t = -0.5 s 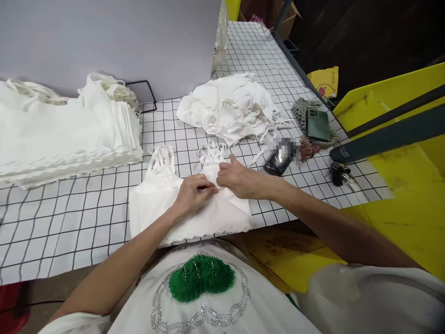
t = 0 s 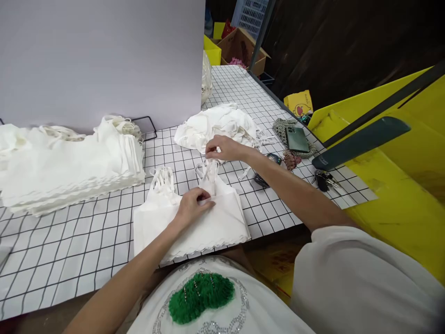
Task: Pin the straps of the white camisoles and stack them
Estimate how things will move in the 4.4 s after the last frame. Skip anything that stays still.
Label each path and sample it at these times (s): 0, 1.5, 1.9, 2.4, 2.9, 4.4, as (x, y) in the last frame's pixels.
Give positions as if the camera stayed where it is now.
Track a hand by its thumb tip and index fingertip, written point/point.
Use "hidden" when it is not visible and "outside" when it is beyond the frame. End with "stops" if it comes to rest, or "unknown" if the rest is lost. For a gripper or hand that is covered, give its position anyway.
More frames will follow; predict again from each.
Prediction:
white camisole: (217, 125) (213, 130) (229, 131) (265, 112) (304, 110) (255, 300)
left hand: (211, 202)/(208, 199) (175, 148)/(168, 139) (227, 126)/(212, 127) (213, 132)/(206, 131) (323, 165)/(278, 114) unknown
right hand: (208, 156)/(209, 157) (231, 110)/(234, 109) (248, 115)/(245, 118) (327, 38)/(322, 37) unknown

